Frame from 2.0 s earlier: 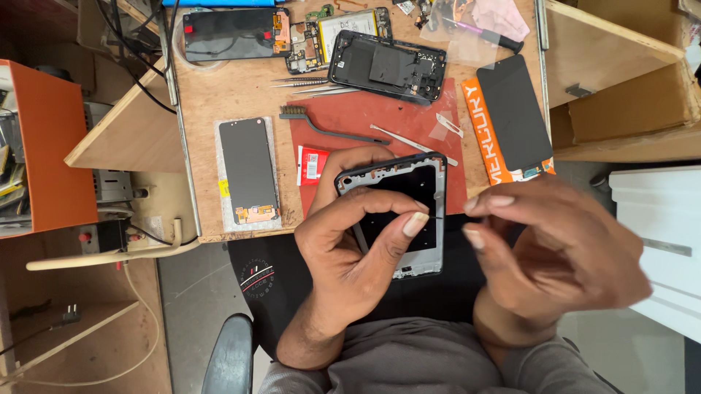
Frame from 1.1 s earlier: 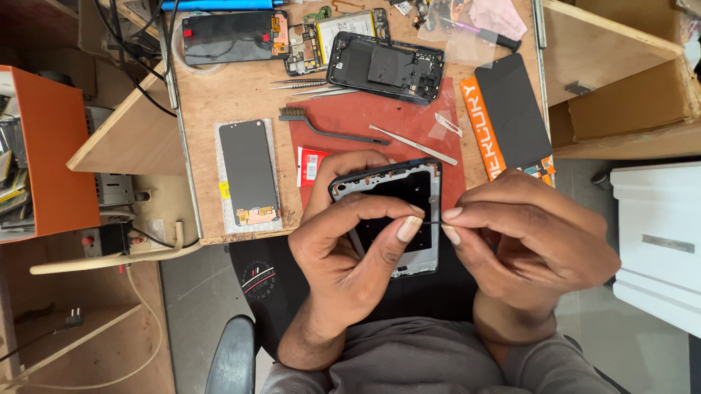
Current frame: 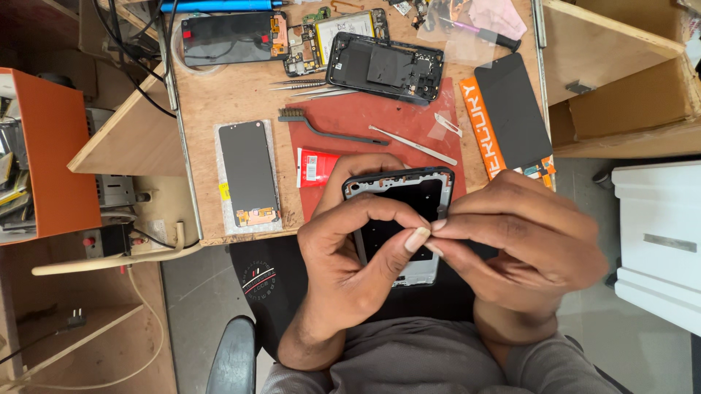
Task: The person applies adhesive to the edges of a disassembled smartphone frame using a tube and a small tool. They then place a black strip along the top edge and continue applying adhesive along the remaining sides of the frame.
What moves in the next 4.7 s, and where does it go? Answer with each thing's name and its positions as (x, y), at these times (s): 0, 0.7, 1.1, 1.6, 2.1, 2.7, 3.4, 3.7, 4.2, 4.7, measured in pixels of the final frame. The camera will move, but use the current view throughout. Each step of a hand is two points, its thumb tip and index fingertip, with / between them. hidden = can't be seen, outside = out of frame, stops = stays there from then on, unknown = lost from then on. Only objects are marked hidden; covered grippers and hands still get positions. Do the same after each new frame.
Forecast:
small thin black strip: (432, 231) (433, 234) (435, 229) (434, 224) (431, 222) (432, 224) (431, 225) (429, 222) (445, 217) (441, 219)
left hand: (425, 233)/(417, 226) (423, 232)/(422, 225) (422, 232)/(421, 225) (418, 225)/(408, 221) (415, 223)/(411, 217) (419, 229)/(414, 222) (416, 233)/(412, 224) (409, 231)/(406, 211) (435, 232)/(427, 218) (435, 229)/(426, 218)
right hand: (426, 233)/(449, 209) (437, 239)/(451, 219) (443, 235)/(460, 207) (445, 223)/(467, 196) (440, 219)/(459, 202) (441, 226)/(459, 209) (442, 219)/(457, 203) (439, 214)/(459, 200) (447, 212)/(464, 196) (439, 214)/(459, 196)

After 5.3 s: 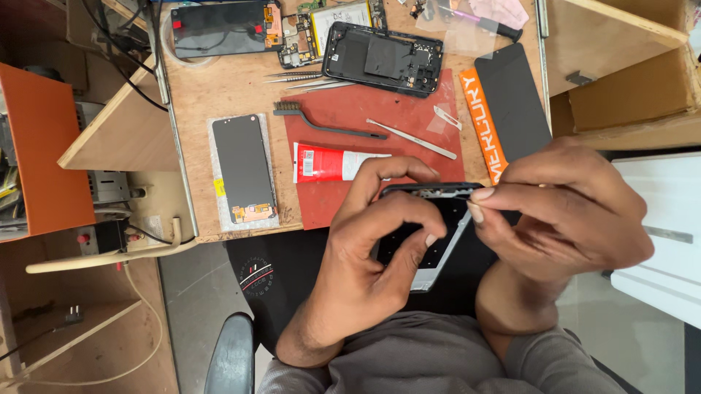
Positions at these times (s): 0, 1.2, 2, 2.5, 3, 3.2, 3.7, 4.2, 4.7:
small thin black strip: (464, 199) (446, 199) (441, 203) (441, 202) (441, 203) (440, 203) (444, 205) stops
left hand: (427, 239)/(432, 237) (428, 218)/(435, 179) (431, 209)/(438, 190) (431, 207)/(439, 188) (431, 210)/(439, 190) stops
right hand: (470, 196)/(490, 178) (463, 189)/(469, 180) (459, 194)/(469, 183) (461, 199)/(471, 183) (457, 196)/(468, 185) (457, 198)/(469, 184) (463, 202)/(472, 186) (456, 202)/(475, 186) (454, 200)/(478, 180)

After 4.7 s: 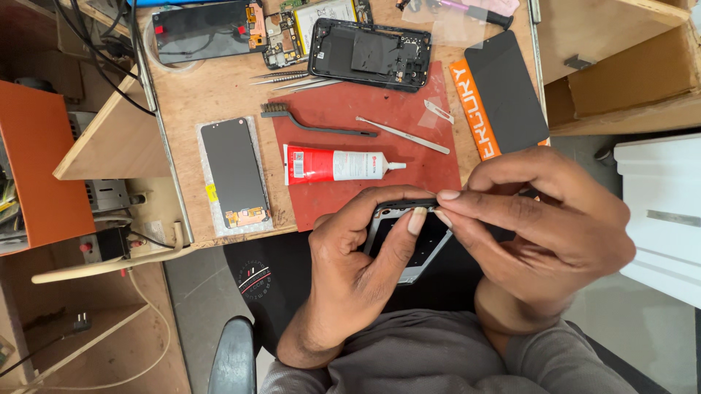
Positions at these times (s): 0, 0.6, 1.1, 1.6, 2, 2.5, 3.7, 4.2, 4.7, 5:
right hand: (440, 200)/(461, 180) (449, 207)/(462, 181) (451, 212)/(464, 191) (449, 214)/(465, 189) (456, 212)/(464, 190) (454, 213)/(466, 188) (451, 214)/(466, 190) (455, 209)/(462, 186) (458, 207)/(463, 182) (458, 203)/(463, 177)

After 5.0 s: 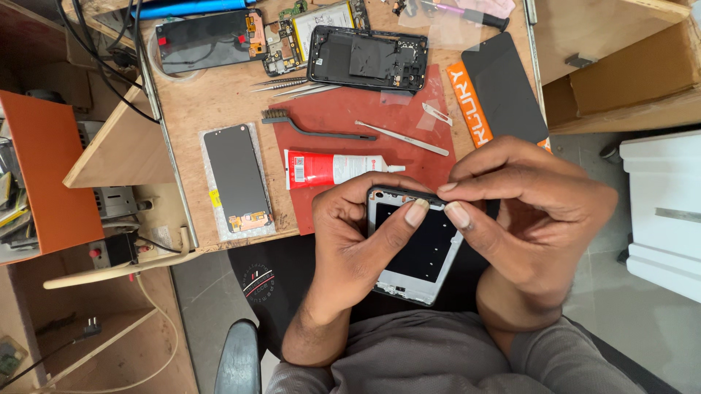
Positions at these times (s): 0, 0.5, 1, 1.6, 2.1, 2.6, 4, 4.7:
left hand: (420, 209)/(425, 194) (423, 209)/(423, 195) (423, 210)/(425, 195) (421, 211)/(425, 194) (421, 210)/(425, 193) (422, 208)/(423, 191) (415, 211)/(425, 193) (395, 215)/(423, 191)

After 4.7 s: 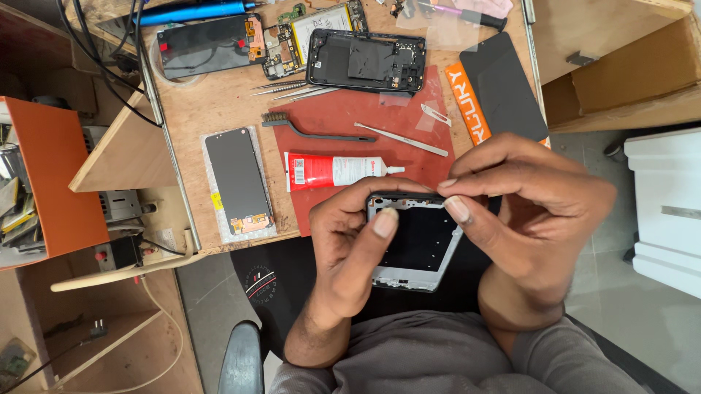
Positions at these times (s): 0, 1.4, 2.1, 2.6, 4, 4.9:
smartphone frame with black and silver inner plate: (415, 241) (481, 112) (419, 165) (403, 189) (405, 197) (406, 198)
left hand: (392, 215)/(420, 191) (318, 209)/(324, 219) (329, 192)/(321, 144) (386, 156)/(382, 130) (391, 157)/(387, 145) (399, 154)/(389, 143)
right hand: (453, 198)/(455, 179) (481, 118)/(570, 12) (417, 174)/(461, 69) (406, 196)/(460, 86) (406, 210)/(465, 96) (406, 209)/(466, 99)

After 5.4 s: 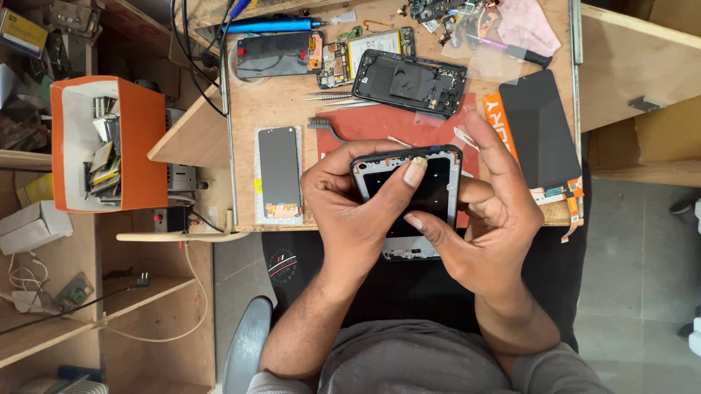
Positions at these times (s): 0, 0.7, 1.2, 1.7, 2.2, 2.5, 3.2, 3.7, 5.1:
smartphone frame with black and silver inner plate: (410, 204) (410, 204) (412, 203) (419, 201) (428, 202) (427, 200) (300, 225) (324, 226) (369, 247)
slim silver metal scalpel tool: (399, 141) (399, 141) (399, 141) (399, 141) (399, 141) (399, 141) (399, 141) (406, 151) (337, 231)
left hand: (412, 165)/(404, 154) (400, 164)/(401, 153) (392, 165)/(396, 150) (319, 174)/(322, 163) (306, 167)/(311, 168) (333, 187)/(322, 156) (272, 220)/(289, 190) (308, 224)/(306, 177) (369, 230)/(357, 173)
right hand: (411, 213)/(481, 122) (414, 214)/(481, 121) (413, 214)/(482, 120) (419, 207)/(488, 110) (428, 208)/(500, 108) (427, 208)/(502, 108) (372, 202)/(362, 165) (430, 156)/(433, 148) (370, 233)/(370, 213)

